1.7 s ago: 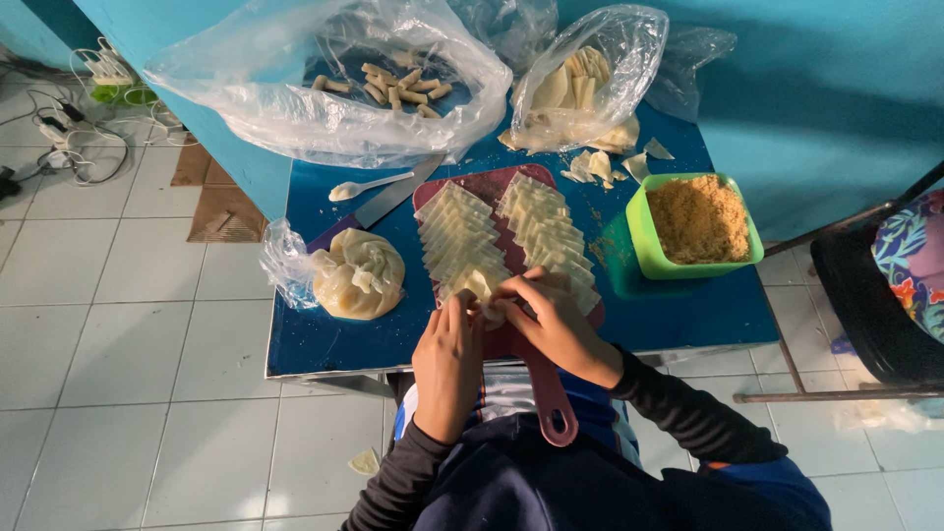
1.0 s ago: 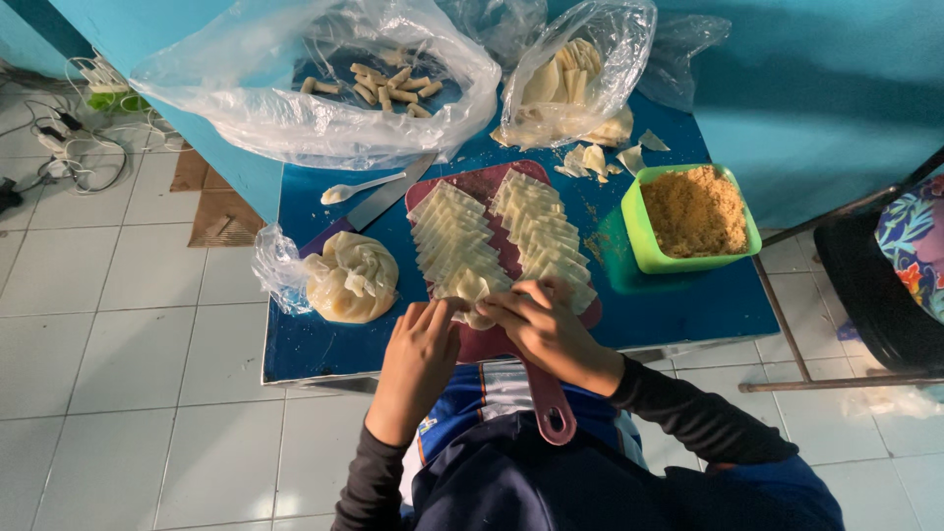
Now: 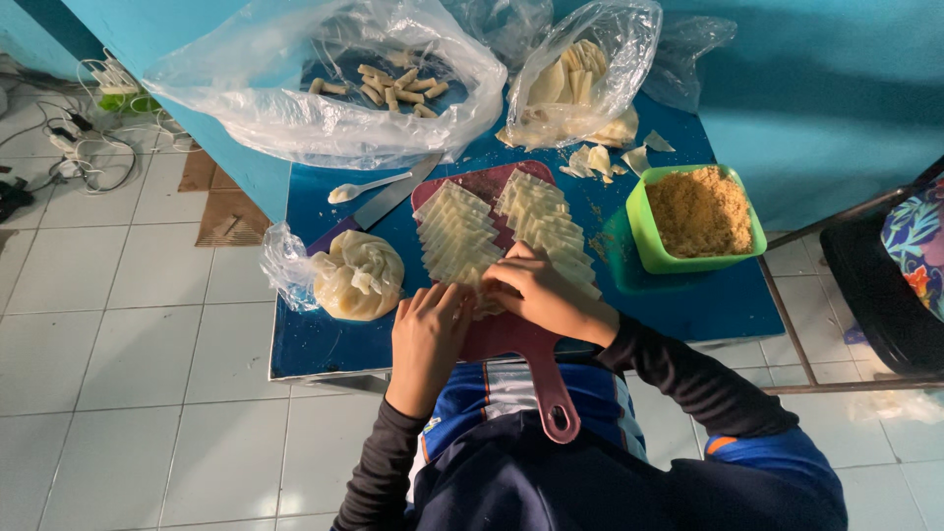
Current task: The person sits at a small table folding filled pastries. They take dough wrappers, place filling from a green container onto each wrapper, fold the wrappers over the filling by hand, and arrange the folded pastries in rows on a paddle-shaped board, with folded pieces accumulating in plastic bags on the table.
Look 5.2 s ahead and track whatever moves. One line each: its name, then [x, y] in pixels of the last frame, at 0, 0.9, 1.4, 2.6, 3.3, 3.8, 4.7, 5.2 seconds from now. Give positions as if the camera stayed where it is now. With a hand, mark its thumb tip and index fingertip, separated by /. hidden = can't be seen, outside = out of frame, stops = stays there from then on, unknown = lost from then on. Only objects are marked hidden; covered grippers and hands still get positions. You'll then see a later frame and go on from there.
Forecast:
pale filled pastry wrapper: [481, 302] [480, 306] [477, 302] [476, 294] [478, 295] [467, 283] hidden hidden
left hand: [471, 302]/[465, 297] [466, 315]/[464, 298] [463, 304]/[464, 287] [462, 293]/[461, 277] [461, 309]/[462, 280] [452, 304]/[437, 267] [503, 323]/[504, 296] [532, 309]/[516, 292]
right hand: [491, 302]/[488, 288] [493, 309]/[491, 295] [498, 300]/[486, 285] [497, 292]/[483, 275] [496, 295]/[485, 282] [496, 291]/[475, 270] [544, 190]/[555, 185] [587, 296]/[595, 286]

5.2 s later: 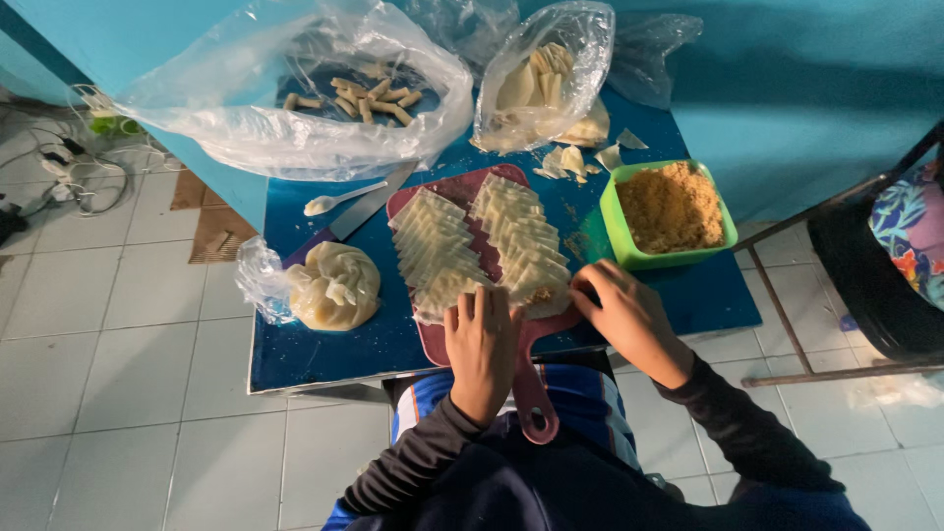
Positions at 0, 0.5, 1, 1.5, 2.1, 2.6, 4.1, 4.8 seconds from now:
left hand: [518, 311]/[502, 295] [516, 307]/[501, 291] [517, 314]/[508, 295] [533, 305]/[525, 281] [530, 314]/[526, 293] [521, 327]/[524, 303] [520, 299]/[522, 284] [519, 300]/[519, 281]
right hand: [572, 295]/[579, 285] [556, 297]/[564, 283] [555, 302]/[559, 286] [556, 302]/[556, 285] [548, 308]/[549, 291] [552, 327]/[534, 306] [543, 299]/[542, 283] [541, 296]/[543, 284]

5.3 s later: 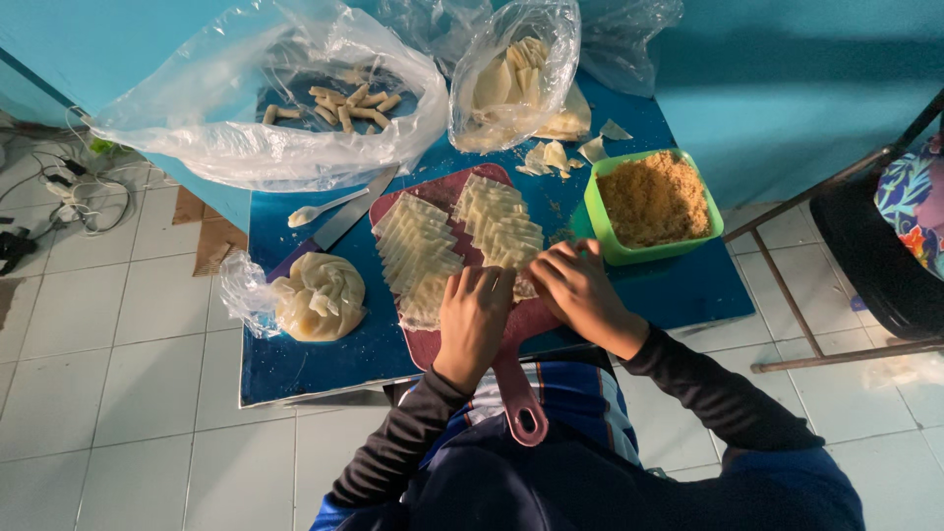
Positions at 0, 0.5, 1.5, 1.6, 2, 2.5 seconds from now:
pale filled pastry wrapper: [524, 283] [520, 284] [530, 254] hidden hidden hidden
left hand: [511, 292]/[509, 274] [508, 295]/[507, 275] [525, 315]/[528, 290] [526, 314]/[527, 291] [525, 312]/[525, 291] [525, 310]/[518, 294]
right hand: [533, 281]/[531, 269] [531, 287]/[532, 273] [524, 244]/[531, 236] [496, 206]/[499, 192] [599, 174]/[602, 171] [650, 238]/[652, 235]

